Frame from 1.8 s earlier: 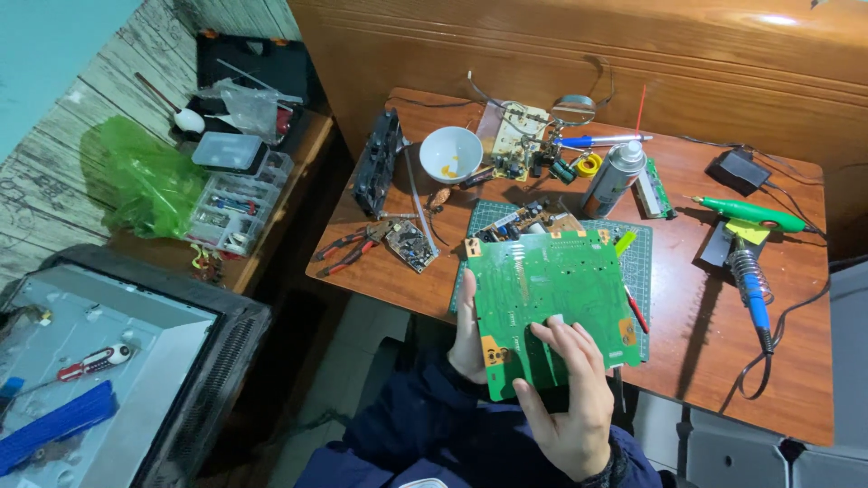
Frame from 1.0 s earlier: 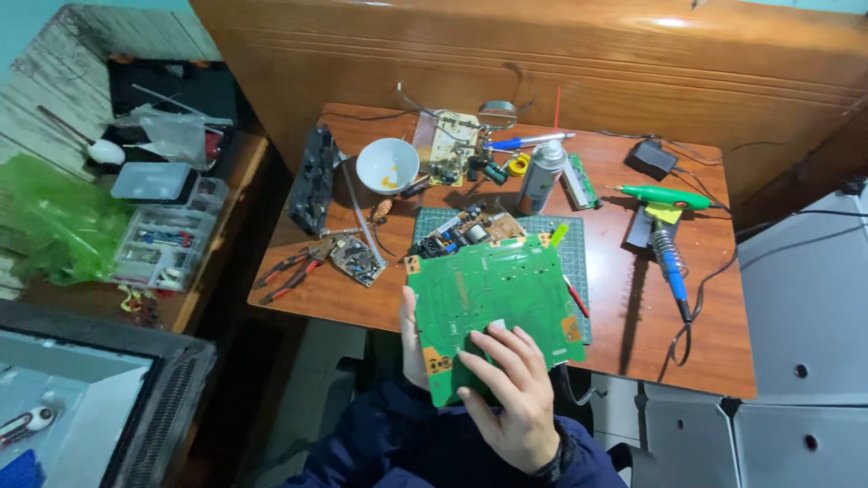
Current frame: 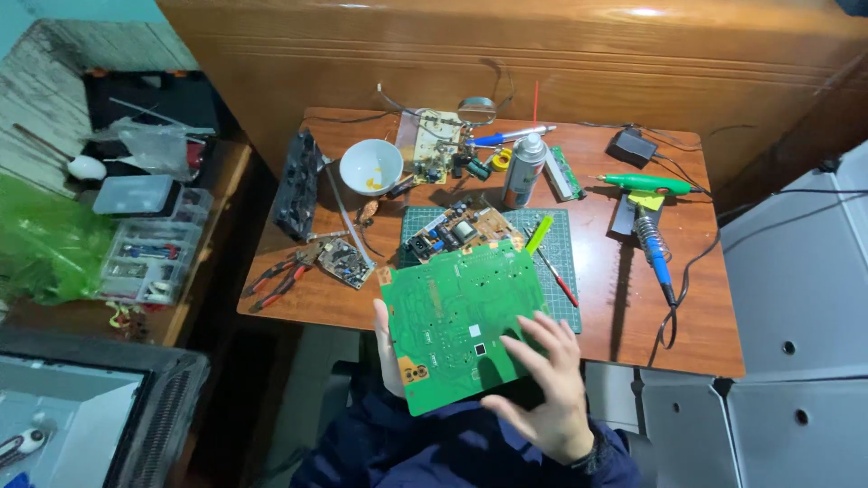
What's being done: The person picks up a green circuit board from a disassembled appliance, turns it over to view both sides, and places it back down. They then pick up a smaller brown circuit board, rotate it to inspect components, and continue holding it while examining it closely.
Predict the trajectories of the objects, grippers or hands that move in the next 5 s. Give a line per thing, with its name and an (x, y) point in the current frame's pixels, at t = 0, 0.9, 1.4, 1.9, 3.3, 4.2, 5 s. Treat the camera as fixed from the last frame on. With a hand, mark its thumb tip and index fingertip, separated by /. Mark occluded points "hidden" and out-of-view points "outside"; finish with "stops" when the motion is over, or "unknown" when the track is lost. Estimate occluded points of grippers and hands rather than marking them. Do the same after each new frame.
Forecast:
green circuit board: (464, 323) (548, 336) (538, 333) (545, 347) (513, 293) (504, 289) (307, 340)
left hand: (379, 304)/(454, 278) (484, 324)/(491, 311) (478, 332)/(467, 296) (503, 358)/(491, 318) (471, 351)/(444, 313) (470, 357)/(429, 313) (299, 413)/(276, 375)
right hand: (489, 391)/(509, 340) (573, 367)/(570, 345) (567, 357)/(564, 330) (583, 358)/(587, 331) (491, 393)/(491, 415) (544, 386)/(541, 384) (380, 379)/(371, 399)

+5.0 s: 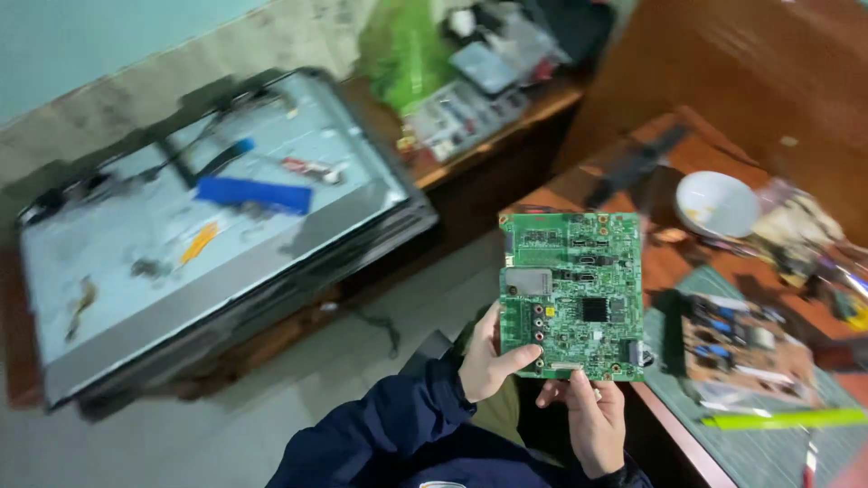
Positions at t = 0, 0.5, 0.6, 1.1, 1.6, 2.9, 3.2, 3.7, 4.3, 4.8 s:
green circuit board: (571, 294) (391, 262) (357, 259) (198, 253) (180, 239) (197, 249) (197, 249) (197, 249) hidden hidden
left hand: (538, 343)/(535, 298) (362, 320)/(359, 294) (333, 318)/(337, 295) (202, 306)/(216, 295) (166, 276)/(169, 272) (463, 309)/(450, 321) (606, 382)/(576, 400) outside outside outside
right hand: (578, 373)/(553, 376) (430, 319)/(420, 340) (398, 312)/(390, 331) (264, 311)/(267, 291) (258, 371)/(253, 342) (491, 335)/(488, 323) (608, 366)/(595, 358) (748, 406)/(731, 393) outside outside

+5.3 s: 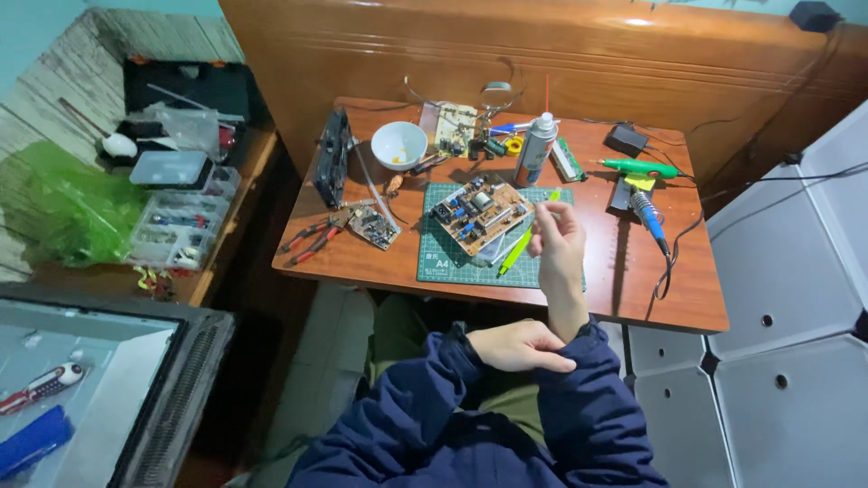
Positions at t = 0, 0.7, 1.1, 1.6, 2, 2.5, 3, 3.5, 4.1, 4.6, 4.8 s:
lime green brush: (522, 240) (522, 240) (522, 240) (522, 240) (522, 240) (543, 227) (601, 231) stops
left hand: (571, 363)/(560, 371) (455, 221)/(434, 248) (470, 233)/(460, 230) (483, 258)/(458, 220) (483, 268)/(464, 224) (492, 263)/(466, 214) (496, 262)/(464, 203) (496, 258)/(465, 204) stops
right hand: (539, 209)/(539, 209) (540, 237)/(535, 239) (552, 263)/(548, 262) (530, 264)/(534, 253) (513, 254)/(535, 234) (528, 252)/(549, 234) (606, 267)/(609, 252) (604, 265)/(611, 255) (513, 259)/(518, 242) (518, 267)/(524, 250) (526, 267)/(534, 255)

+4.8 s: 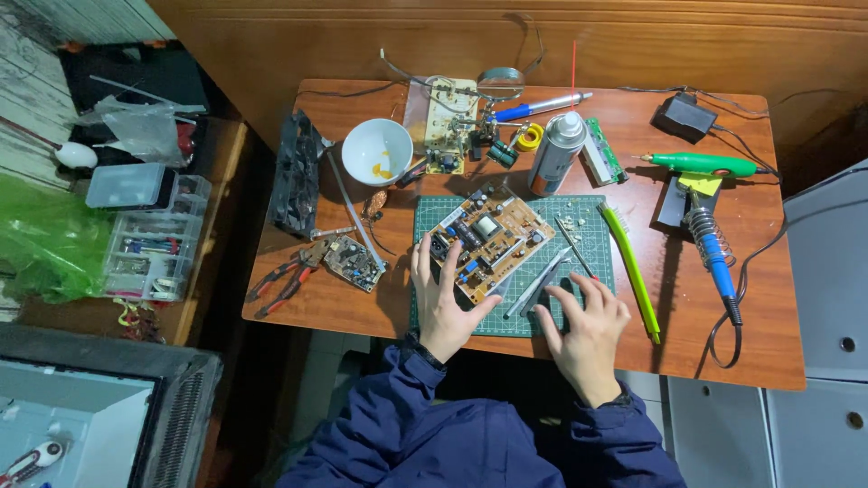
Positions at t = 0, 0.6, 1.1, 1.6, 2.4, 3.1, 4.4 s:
brown circuit board: (488, 239) (488, 240) (485, 239) (493, 239) (503, 250) (501, 254) (515, 254)
left hand: (499, 296)/(457, 240) (490, 298)/(457, 252) (490, 299)/(470, 269) (492, 311)/(468, 296) (505, 331)/(467, 322) (507, 334)/(452, 308) (471, 315)/(469, 326)
right hand: (538, 307)/(548, 291) (538, 304)/(549, 292) (537, 279)/(548, 250) (540, 287)/(564, 257) (539, 302)/(566, 272) (539, 302)/(556, 274) (539, 310)/(567, 284)

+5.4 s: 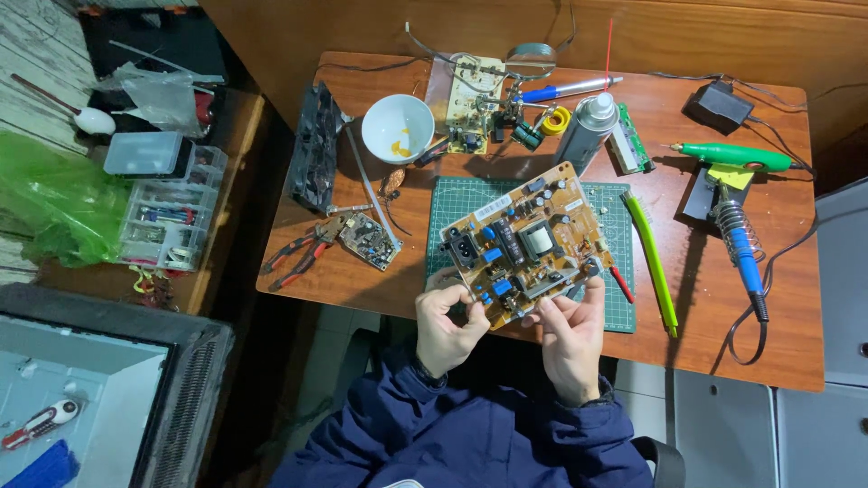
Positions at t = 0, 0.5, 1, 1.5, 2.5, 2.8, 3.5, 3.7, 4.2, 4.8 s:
brown circuit board: (526, 245) (523, 248) (535, 250) (499, 273) (495, 274) (497, 282) (493, 276) (494, 278) (499, 280) (490, 274)
left hand: (481, 306)/(471, 313) (480, 309)/(469, 316) (465, 304)/(476, 322) (429, 252)/(500, 247) (440, 286)/(494, 270) (444, 291)/(490, 272) (435, 287)/(491, 263) (437, 292)/(487, 270) (451, 295)/(497, 274) (437, 289)/(486, 264)
right hand: (546, 301)/(575, 279) (546, 304)/(572, 281) (564, 307)/(589, 281) (545, 313)/(556, 274) (526, 314)/(521, 305) (524, 318)/(523, 312) (538, 319)/(540, 311) (533, 317)/(534, 312) (528, 311)/(523, 300) (518, 327)/(522, 305)

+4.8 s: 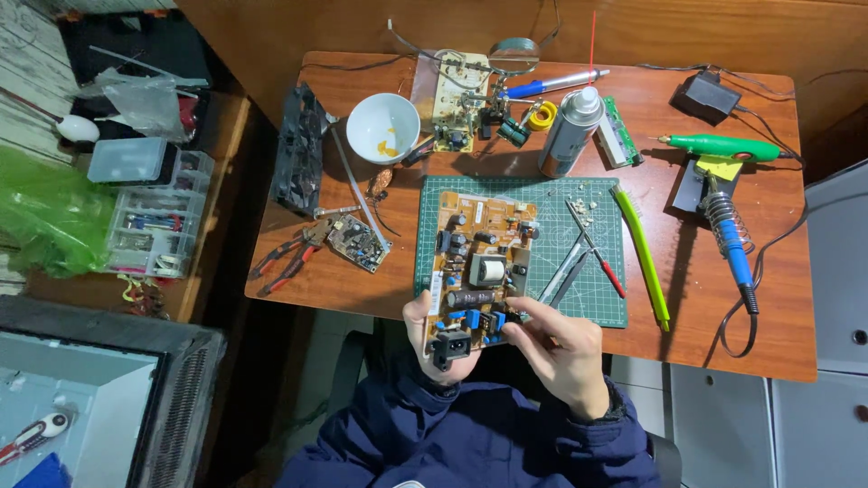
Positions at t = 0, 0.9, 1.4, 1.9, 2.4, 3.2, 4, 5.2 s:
brown circuit board: (479, 274) (484, 295) (487, 300) (478, 286) (473, 284) (483, 269) (516, 279) (520, 285)
left hand: (426, 291)/(475, 264) (427, 320)/(471, 284) (433, 333)/(495, 311) (430, 317)/(470, 276) (434, 321)/(484, 274) (440, 292)/(492, 255) (473, 300)/(528, 278) (503, 327)/(512, 260)
right hand: (507, 327)/(512, 305) (513, 336)/(515, 321) (512, 340)/(517, 324) (521, 335)/(519, 312) (510, 343)/(512, 302) (514, 344)/(525, 293) (525, 356)/(533, 306) (485, 398)/(512, 315)

